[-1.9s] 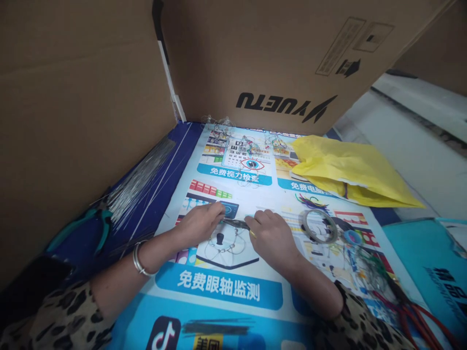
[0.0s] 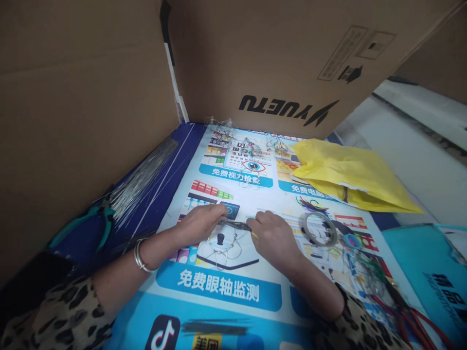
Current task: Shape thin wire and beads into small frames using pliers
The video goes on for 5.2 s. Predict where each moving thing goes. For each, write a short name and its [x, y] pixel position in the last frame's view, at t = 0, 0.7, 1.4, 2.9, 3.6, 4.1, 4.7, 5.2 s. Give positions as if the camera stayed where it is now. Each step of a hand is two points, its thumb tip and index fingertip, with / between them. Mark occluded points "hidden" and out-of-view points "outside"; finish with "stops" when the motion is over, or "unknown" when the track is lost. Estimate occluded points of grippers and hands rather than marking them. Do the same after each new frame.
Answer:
right hand: [255, 228]/[251, 229] [258, 230]/[254, 229] [257, 229]/[252, 228] [256, 231]/[252, 231] [256, 228]/[250, 226] stops

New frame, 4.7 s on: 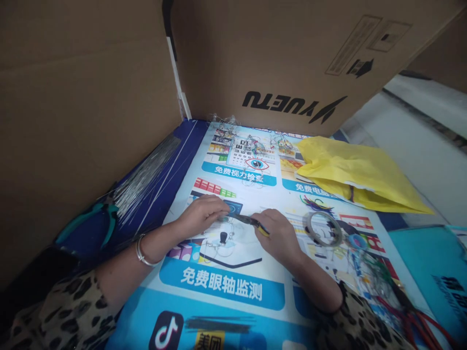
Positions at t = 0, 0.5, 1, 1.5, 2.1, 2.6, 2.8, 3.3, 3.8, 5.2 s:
yellow-handled needle-nose pliers: [252, 222] [249, 226] [248, 226] [252, 221] [253, 219] [253, 217] [254, 216] [253, 211] stops
left hand: [226, 212]/[230, 214] [226, 211]/[230, 214] [226, 212]/[230, 214] [222, 202]/[227, 200] [221, 201]/[222, 202] [218, 201]/[220, 200] [209, 198]/[212, 194] [149, 215]/[154, 214] [169, 274]/[174, 264] [212, 326]/[219, 328]
right hand: [258, 225]/[251, 219] [260, 228]/[251, 222] [258, 227]/[251, 223] [261, 225]/[253, 218] [261, 224]/[253, 216] [260, 222]/[252, 214] [261, 220]/[252, 212] [260, 218]/[253, 210] stops

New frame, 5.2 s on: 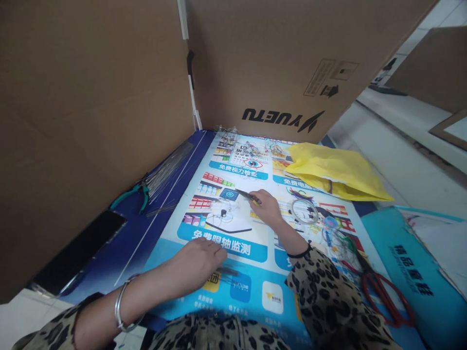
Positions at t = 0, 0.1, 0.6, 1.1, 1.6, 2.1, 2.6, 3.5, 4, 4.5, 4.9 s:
short thin wire piece: hidden hidden [236, 229] [242, 207] [241, 200] [243, 203] [243, 202] [244, 199] stops
left hand: [213, 261]/[218, 264] [210, 252]/[216, 255] [221, 238]/[243, 237] [230, 205]/[233, 208] [233, 200]/[232, 202] [234, 204]/[235, 205] [230, 201]/[234, 205] [245, 197]/[242, 198] [244, 199]/[241, 200] [244, 198]/[245, 198] [241, 193]/[242, 196]
right hand: [250, 201]/[248, 195] [251, 198]/[250, 195] [244, 208]/[243, 207] [247, 209]/[248, 211] [249, 207]/[244, 203] [248, 210]/[245, 207] [248, 209]/[246, 206] [245, 201]/[248, 200] stops

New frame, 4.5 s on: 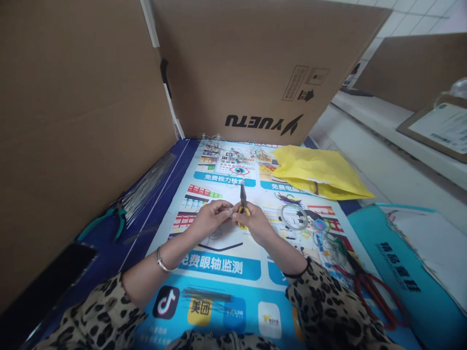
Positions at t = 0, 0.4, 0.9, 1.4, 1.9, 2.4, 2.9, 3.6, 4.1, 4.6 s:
yellow-handled needle-nose pliers: [243, 203] [241, 203] [238, 207] [236, 211] [237, 212] [238, 218] [233, 214] [231, 217] stops
short thin wire piece: [233, 211] [230, 211] [219, 202] [218, 208] [219, 209] [218, 215] stops
left hand: [232, 212]/[233, 211] [228, 207]/[229, 210] [214, 191]/[211, 198] [215, 194]/[213, 200] [216, 193]/[213, 200] [219, 207]/[220, 208] [216, 197]/[213, 201] [219, 203]/[218, 206] [220, 204]/[217, 206] [219, 199]/[216, 205]
right hand: [232, 216]/[236, 211] [231, 214]/[234, 213] [242, 208]/[239, 202] [241, 210]/[237, 206] [242, 210]/[237, 207] [239, 220]/[236, 221] [241, 212]/[235, 208] [238, 214]/[232, 212] stops

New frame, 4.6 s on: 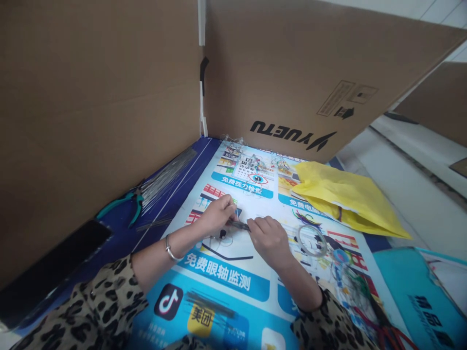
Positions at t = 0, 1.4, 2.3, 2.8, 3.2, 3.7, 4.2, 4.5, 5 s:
short thin wire piece: [231, 220] [238, 208] [225, 213] stops
left hand: [237, 206]/[233, 211] [236, 205]/[236, 208] [217, 216]/[225, 215] [217, 216]/[223, 218] [218, 220]/[225, 218] [218, 219]/[225, 217] [218, 219]/[224, 218] [218, 219]/[224, 218] [224, 215]/[228, 211]

